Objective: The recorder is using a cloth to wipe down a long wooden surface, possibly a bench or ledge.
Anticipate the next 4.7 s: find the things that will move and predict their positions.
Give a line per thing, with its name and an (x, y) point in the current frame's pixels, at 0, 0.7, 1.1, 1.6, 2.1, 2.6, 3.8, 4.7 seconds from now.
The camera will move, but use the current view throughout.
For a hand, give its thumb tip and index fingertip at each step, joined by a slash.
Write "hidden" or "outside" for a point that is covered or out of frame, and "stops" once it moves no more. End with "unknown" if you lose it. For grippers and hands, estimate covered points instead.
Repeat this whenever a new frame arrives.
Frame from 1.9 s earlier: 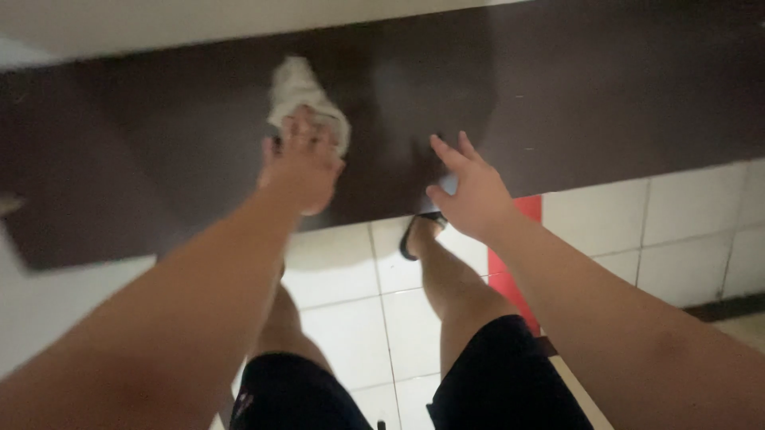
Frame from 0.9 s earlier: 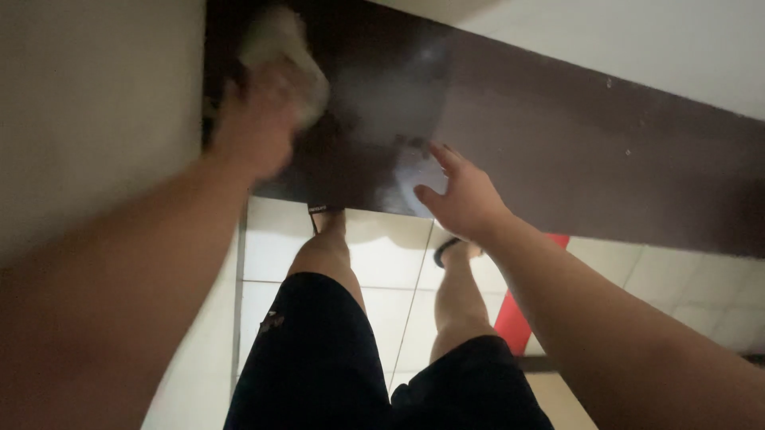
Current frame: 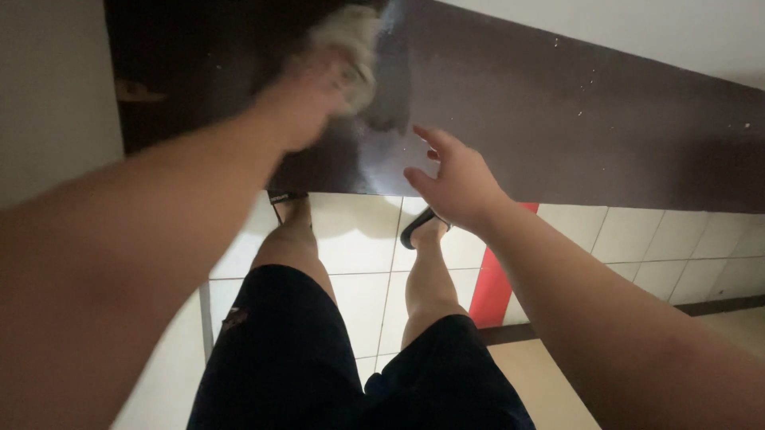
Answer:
beige cleaning cloth: (343, 60) (136, 56) (343, 63) (245, 16) (384, 33) (316, 94) (241, 111) (264, 7)
left hand: (318, 105)/(352, 78) (194, 121)/(160, 63) (349, 129)/(364, 79) (248, 73)/(239, 9) (372, 99)/(412, 50) (297, 146)/(338, 112) (257, 143)/(243, 113) (273, 66)/(268, 8)
right hand: (406, 175)/(419, 127) (412, 160)/(430, 117) (417, 169)/(436, 125) (420, 165)/(448, 127) (435, 165)/(454, 119) (425, 174)/(444, 128) (414, 188)/(416, 141) (427, 156)/(450, 118)

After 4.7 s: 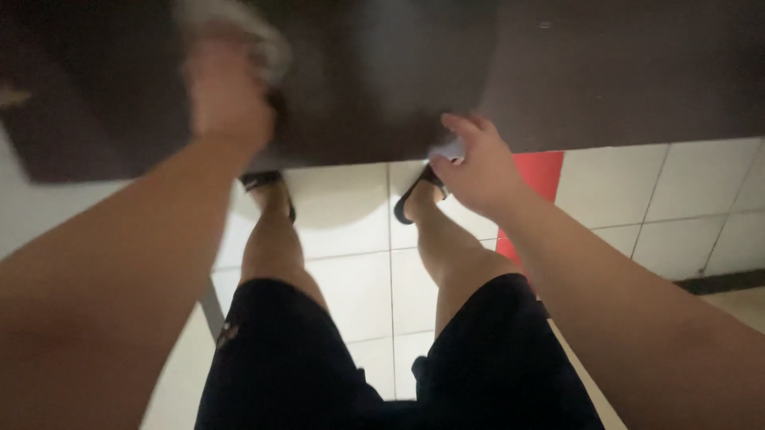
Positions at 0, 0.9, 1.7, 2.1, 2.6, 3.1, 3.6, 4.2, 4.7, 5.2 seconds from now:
beige cleaning cloth: (233, 38) (377, 54) (357, 110) (215, 89) (171, 105) (300, 59) (80, 16) outside outside outside
left hand: (254, 96)/(238, 39) (359, 101)/(418, 72) (361, 158)/(381, 108) (237, 143)/(235, 73) (218, 151)/(190, 84) (314, 130)/(336, 60) (155, 87)/outside (324, 53)/outside (158, 38)/outside (358, 6)/outside
right hand: (435, 159)/(449, 116) (437, 155)/(452, 104) (430, 151)/(436, 101) (427, 156)/(429, 107) (418, 159)/(418, 109) (420, 156)/(424, 106) (428, 132)/(441, 81) (399, 110)/(420, 43) (416, 120)/(434, 58) (439, 104)/(463, 53)

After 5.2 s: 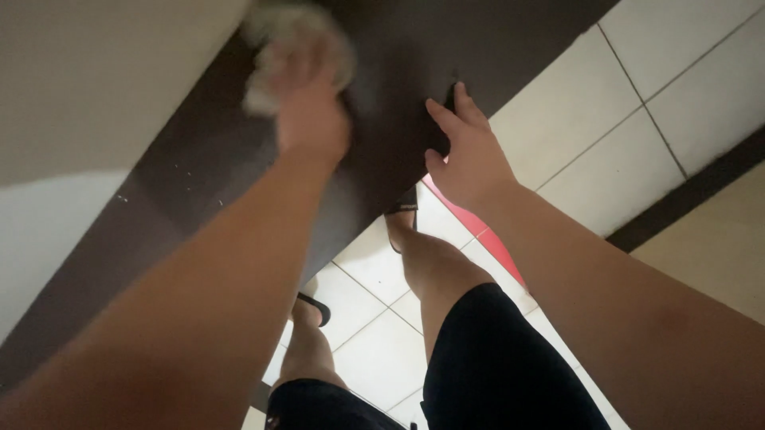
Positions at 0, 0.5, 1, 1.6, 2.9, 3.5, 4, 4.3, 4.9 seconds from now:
beige cleaning cloth: (298, 55) (247, 70) (139, 200) (111, 276) (363, 73) (316, 158) (218, 243) (155, 306) (270, 298)
left hand: (320, 108)/(327, 33) (266, 116)/(262, 38) (179, 227)/(137, 172) (173, 291)/(114, 250) (365, 114)/(410, 59) (318, 207)/(351, 167) (246, 279)/(244, 224) (203, 303)/(162, 281) (295, 323)/(287, 276)
right hand: (431, 157)/(430, 101) (441, 161)/(437, 105) (395, 170)/(379, 116) (341, 209)/(322, 156) (411, 202)/(419, 148) (398, 202)/(396, 149) (377, 216)/(366, 162) (370, 231)/(349, 185) (354, 257)/(321, 215)

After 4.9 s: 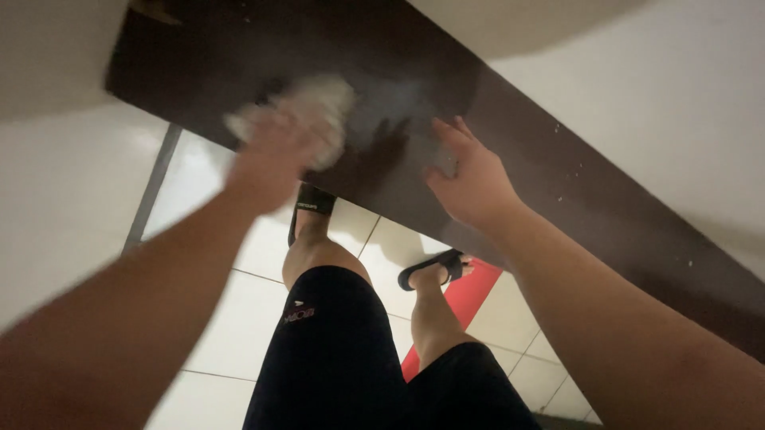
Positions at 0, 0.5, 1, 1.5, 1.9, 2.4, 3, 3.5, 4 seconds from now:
beige cleaning cloth: (299, 121) (189, 33) (364, 125) (146, 19) outside (414, 90) outside (524, 138) (355, 47)
left hand: (288, 161)/(334, 125) (228, 97)/(217, 21) (336, 164)/(384, 145) (170, 70)/(165, 10) (200, 52)/outside (381, 134)/(434, 112) (424, 31)/outside (487, 175)/(539, 166) (372, 59)/(367, 50)
right hand: (428, 174)/(440, 120) (416, 166)/(431, 112) (422, 172)/(437, 121) (405, 168)/(422, 115) (430, 173)/(457, 121) (499, 230)/(530, 189) (533, 241)/(564, 209) (553, 237)/(583, 208) (555, 225)/(587, 197)

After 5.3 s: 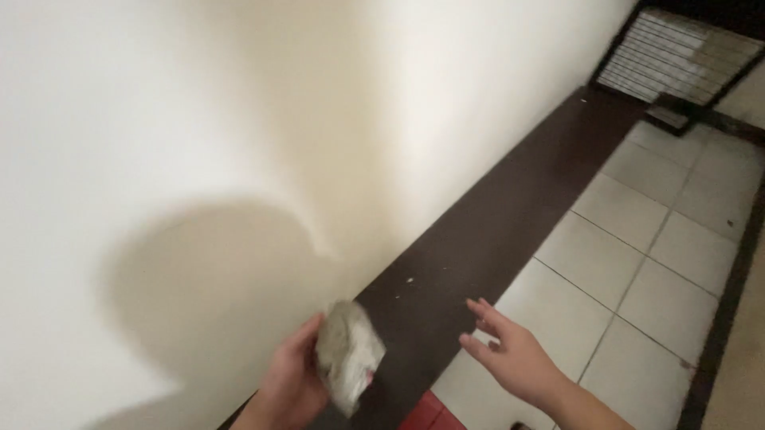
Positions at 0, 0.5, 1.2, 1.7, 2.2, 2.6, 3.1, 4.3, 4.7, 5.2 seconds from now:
beige cleaning cloth: (348, 355) (369, 269) outside (302, 424) (322, 382) (422, 308) outside (403, 297) (346, 336) (286, 319)
left hand: (317, 312)/(357, 315) (356, 260)/(366, 241) outside/(317, 419) outside (389, 370)/(340, 346) (441, 355)/(453, 314) outside (443, 327)/(429, 290) (377, 353)/(361, 322) (339, 332)/(321, 311)
right hand: (460, 334)/(469, 301) (506, 283)/(509, 246) (555, 322)/(535, 275) (526, 332)/(506, 290) (515, 322)/(508, 279) (509, 326)/(498, 279) (501, 348)/(483, 295) (500, 329)/(478, 285) (503, 322)/(481, 284) (508, 318)/(489, 279)

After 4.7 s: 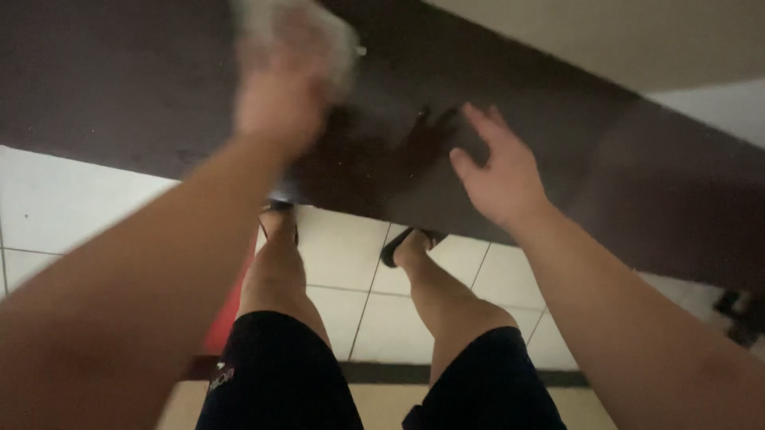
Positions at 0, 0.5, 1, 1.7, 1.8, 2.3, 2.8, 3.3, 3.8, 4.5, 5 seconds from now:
beige cleaning cloth: (296, 41) outside (436, 65) (183, 47) (158, 71) (176, 93) (336, 62) (409, 80) (207, 74) (139, 79) (223, 80)
left hand: (314, 93)/(323, 43) (294, 57)/(293, 21) (428, 128)/(465, 90) (240, 88)/(213, 33) (217, 102)/(180, 52) (230, 122)/(227, 95) (362, 119)/(376, 59) (396, 126)/(436, 90) (263, 112)/(231, 61) (201, 101)/(158, 50) (276, 124)/(253, 64)
right hand: (457, 153)/(472, 103) (465, 152)/(484, 106) (479, 162)/(495, 117) (448, 164)/(460, 121) (439, 163)/(449, 122) (440, 169)/(450, 128) (484, 181)/(502, 143) (482, 186)/(501, 151) (456, 165)/(471, 122) (450, 166)/(462, 123) (442, 161)/(463, 118)

